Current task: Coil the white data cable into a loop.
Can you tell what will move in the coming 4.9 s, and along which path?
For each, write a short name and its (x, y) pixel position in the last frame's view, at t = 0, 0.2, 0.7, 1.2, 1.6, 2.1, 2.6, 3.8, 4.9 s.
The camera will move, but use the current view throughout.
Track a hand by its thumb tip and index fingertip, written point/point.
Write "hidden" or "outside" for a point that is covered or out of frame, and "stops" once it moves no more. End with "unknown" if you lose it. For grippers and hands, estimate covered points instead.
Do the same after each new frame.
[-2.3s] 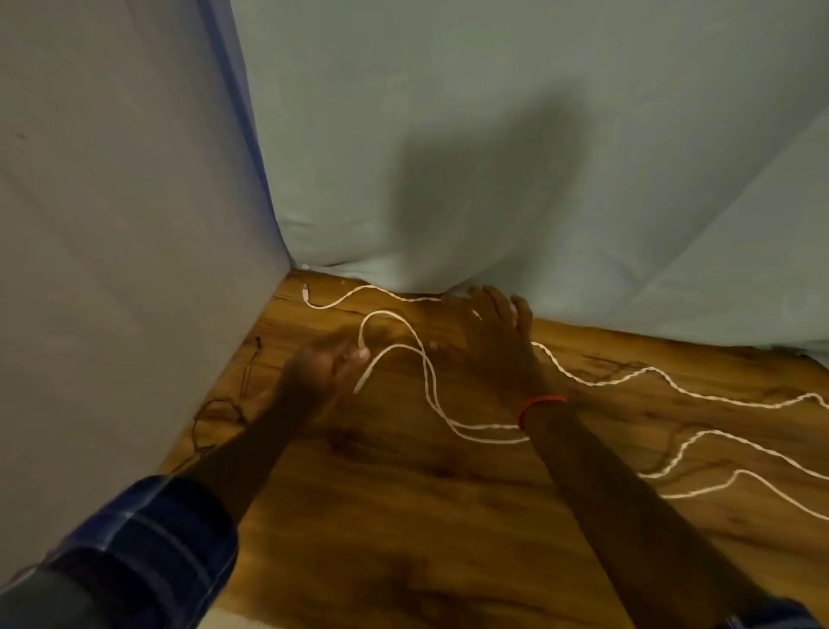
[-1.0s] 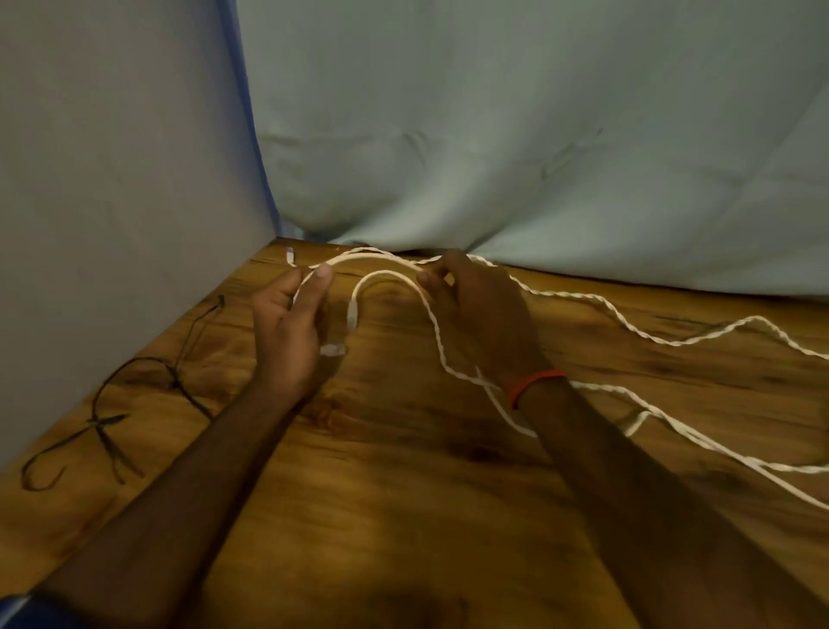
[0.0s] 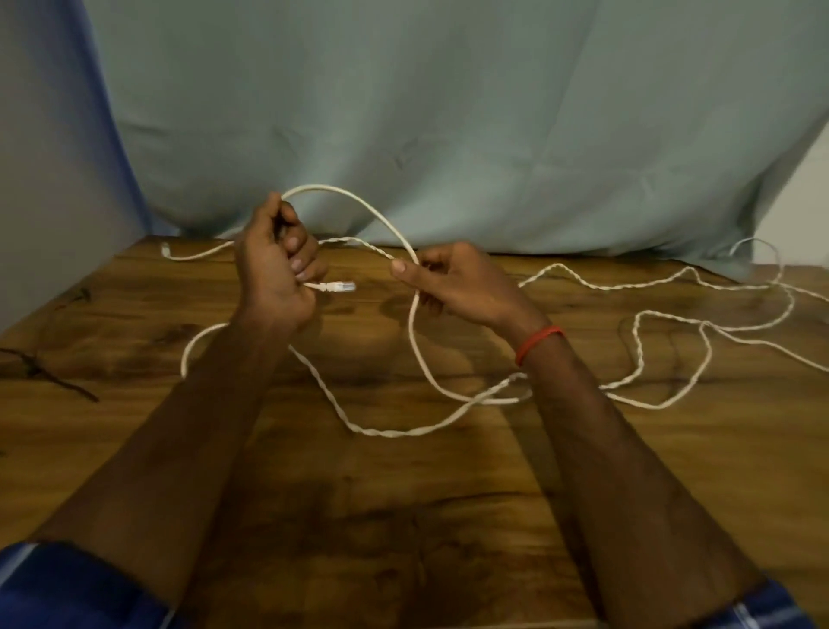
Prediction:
smooth white data cable: (421, 357) (417, 364) (428, 380) (411, 336) (399, 327) (444, 263) (418, 319) (377, 290) (398, 220)
left hand: (281, 200)/(293, 220) (285, 185)/(297, 209) (270, 174)/(282, 199) (212, 162)/(232, 179) (222, 165)/(235, 176) (281, 154)/(308, 140) (330, 165)/(384, 175) (372, 203)/(396, 214) (340, 180)/(362, 197)
right hand: (392, 260)/(401, 285) (435, 259)/(430, 265) (507, 408)/(476, 386) (483, 362)/(496, 351) (456, 340)/(453, 307) (533, 284)/(527, 284) (383, 244)/(394, 204) (376, 275)/(382, 271) (456, 251)/(443, 200)

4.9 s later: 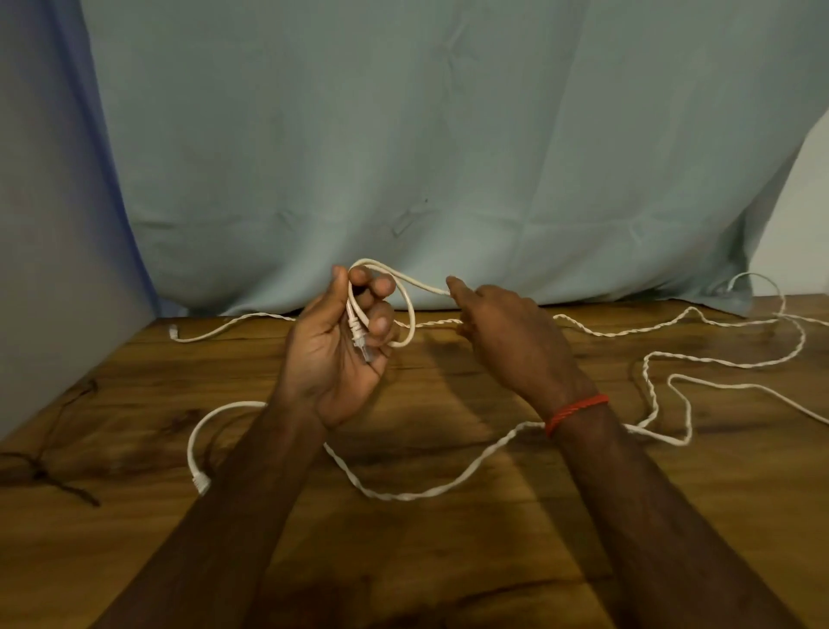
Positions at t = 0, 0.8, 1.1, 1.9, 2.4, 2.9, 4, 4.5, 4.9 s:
smooth white data cable: (404, 296) (386, 285) (386, 303) (402, 297) (366, 329) (359, 280) (401, 296) (342, 293) (376, 292)
left hand: (348, 266)/(369, 281) (422, 320)/(403, 318) (382, 288)/(393, 310) (343, 272)/(351, 301) (339, 269)/(359, 283) (389, 288)/(400, 275) (341, 266)/(338, 313) (315, 261)/(352, 267) (425, 321)/(401, 297)
right hand: (463, 318)/(446, 270) (435, 368)/(407, 351) (456, 312)/(452, 281) (504, 280)/(503, 263) (425, 354)/(429, 347) (436, 364)/(420, 354) (488, 303)/(476, 266) (459, 355)/(454, 353) (431, 384)/(416, 369)

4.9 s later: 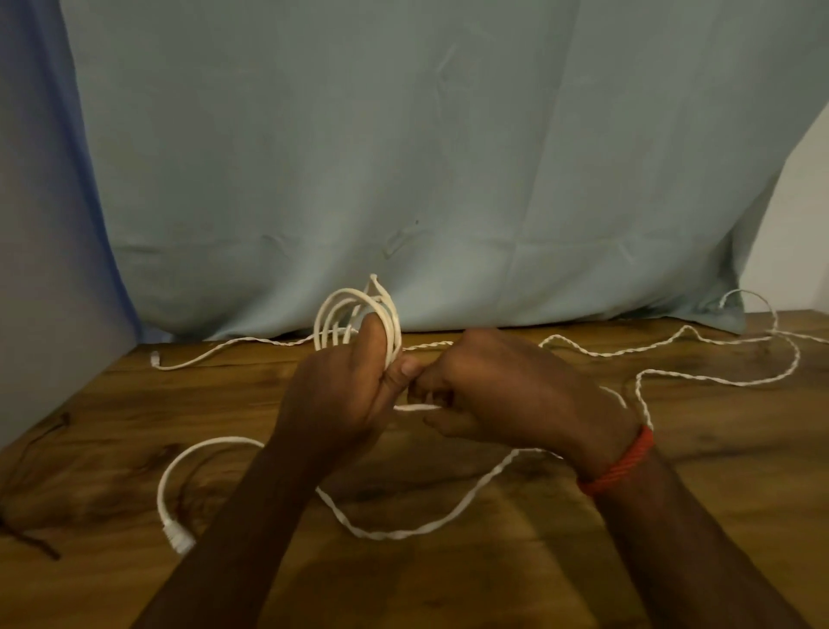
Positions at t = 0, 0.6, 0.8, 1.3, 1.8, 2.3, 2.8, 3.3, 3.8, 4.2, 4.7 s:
smooth white data cable: (363, 318) (438, 358) (416, 347) (319, 319) (382, 325) (401, 355) (418, 369) (414, 371) (408, 369) (401, 357) (393, 353)
left hand: (414, 348)/(389, 322) (385, 311)/(406, 370) (380, 303)/(377, 349) (269, 288)/(282, 315) (352, 300)/(393, 336) (388, 313)/(422, 376) (383, 314)/(383, 379) (383, 314)/(370, 376) (368, 308)/(364, 372) (358, 308)/(365, 365) (346, 300)/(361, 350)
right hand: (422, 414)/(405, 398) (442, 304)/(429, 305) (439, 337)/(428, 330) (449, 371)/(423, 360) (382, 379)/(362, 393) (417, 322)/(402, 327) (452, 304)/(459, 330) (427, 326)/(420, 318) (428, 307)/(411, 327) (409, 353)/(417, 312) (410, 370)/(407, 350)

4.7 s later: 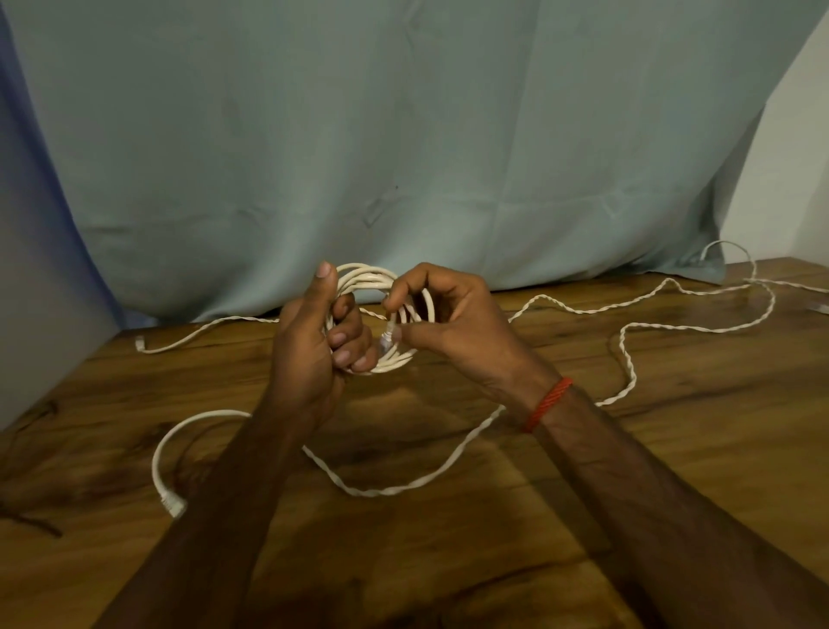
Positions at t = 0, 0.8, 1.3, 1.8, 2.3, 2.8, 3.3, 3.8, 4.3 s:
smooth white data cable: (378, 315) (378, 324) (359, 318) (352, 322) (374, 325) (371, 328) (359, 316) (373, 317) (372, 306)
left hand: (327, 264)/(346, 313) (319, 263)/(350, 324) (277, 250)/(333, 315) (292, 254)/(316, 312) (334, 267)/(365, 307) (337, 283)/(343, 315) (309, 266)/(326, 306) (324, 279)/(345, 317) (314, 269)/(339, 307)
right hand: (396, 332)/(392, 310) (398, 321)/(391, 323) (387, 304)/(388, 307) (400, 306)/(385, 306) (480, 225)/(458, 240) (443, 271)/(432, 262) (391, 316)/(385, 315) (390, 330)/(398, 312) (405, 295)/(384, 299)

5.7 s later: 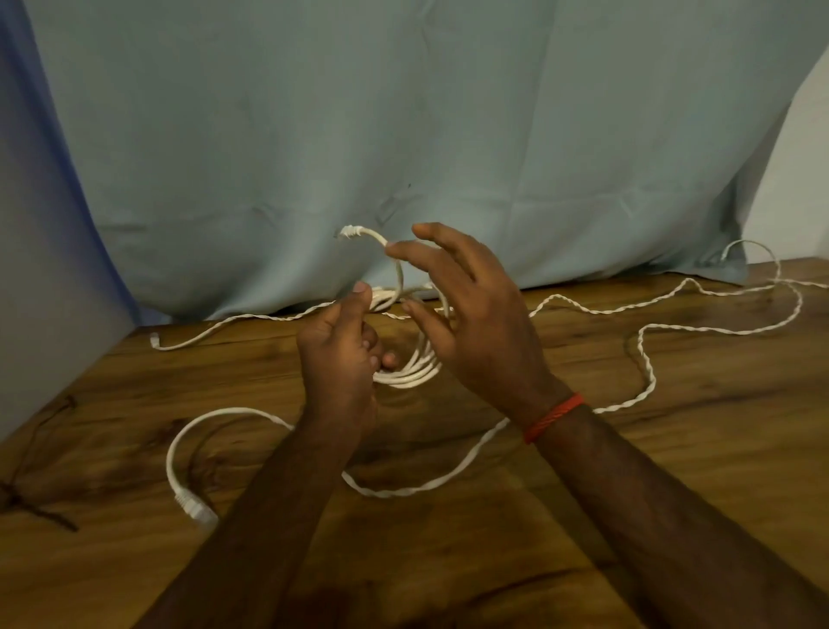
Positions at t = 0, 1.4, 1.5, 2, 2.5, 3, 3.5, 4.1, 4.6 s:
smooth white data cable: (405, 337) (398, 344) (400, 344) (394, 343) (397, 350) (405, 358) (407, 352) (384, 368) (392, 352)
left hand: (364, 287)/(380, 302) (367, 294)/(396, 301) (369, 294)/(396, 315) (362, 282)/(386, 315) (365, 291)/(397, 322) (379, 302)/(397, 329) (393, 303)/(415, 333) (383, 329)/(400, 341) (376, 315)/(399, 320)
right hand: (411, 295)/(397, 246) (414, 287)/(413, 307) (417, 285)/(416, 304) (418, 285)/(411, 309) (398, 315)/(403, 305) (408, 345)/(398, 341) (419, 347)/(409, 335) (396, 366)/(400, 344) (398, 314)/(392, 320)

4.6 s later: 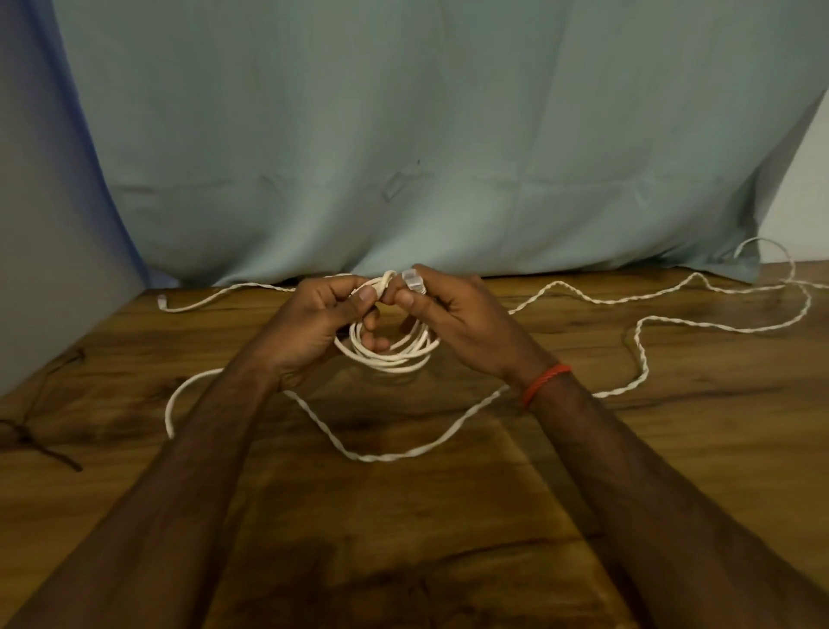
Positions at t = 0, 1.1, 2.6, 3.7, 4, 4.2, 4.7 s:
smooth white data cable: (386, 327) (396, 324) (418, 315) (380, 287) (397, 293) (397, 295) (389, 300)
left hand: (373, 290)/(396, 296) (362, 278)/(387, 291) (412, 296)/(399, 305) (372, 278)/(372, 285) (377, 296)/(377, 293) (386, 298)/(358, 302) (412, 301)/(396, 294)
right hand: (394, 289)/(389, 295) (419, 300)/(397, 297) (443, 289)/(425, 279) (436, 243)/(415, 261) (459, 229)/(441, 253) (456, 236)/(447, 259) (423, 250)/(409, 297)

